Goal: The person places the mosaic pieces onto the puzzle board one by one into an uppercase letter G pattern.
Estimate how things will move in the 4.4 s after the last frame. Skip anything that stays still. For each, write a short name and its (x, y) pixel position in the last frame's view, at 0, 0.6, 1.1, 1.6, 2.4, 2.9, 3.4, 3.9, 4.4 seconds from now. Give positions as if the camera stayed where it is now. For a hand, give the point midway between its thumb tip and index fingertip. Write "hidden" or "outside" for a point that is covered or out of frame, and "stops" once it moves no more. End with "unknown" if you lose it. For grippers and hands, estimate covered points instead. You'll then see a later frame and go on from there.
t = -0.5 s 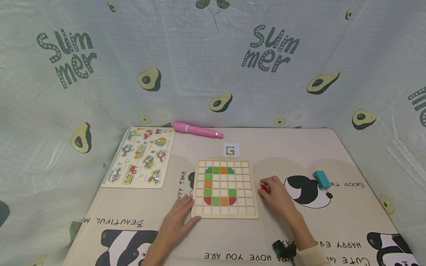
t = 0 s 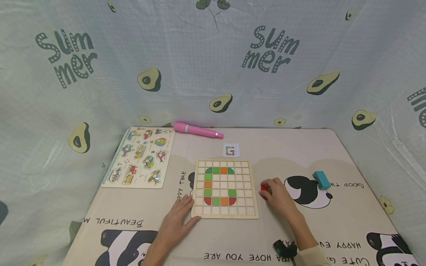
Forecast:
red quarter-circle mosaic piece: (264, 188) (262, 185) (248, 181) (236, 182) (231, 185) stops
right hand: (258, 189) (257, 186) (244, 183) (232, 183) (228, 185) (231, 183) (243, 183) (255, 186) (258, 193)

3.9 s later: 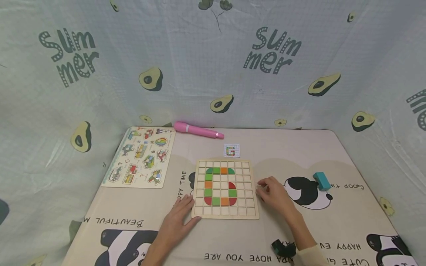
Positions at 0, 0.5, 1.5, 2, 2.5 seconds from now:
red quarter-circle mosaic piece: hidden (263, 196) (256, 182) (240, 180) (225, 184)
right hand: (255, 187) (258, 194) (250, 185) (235, 182) (221, 184)

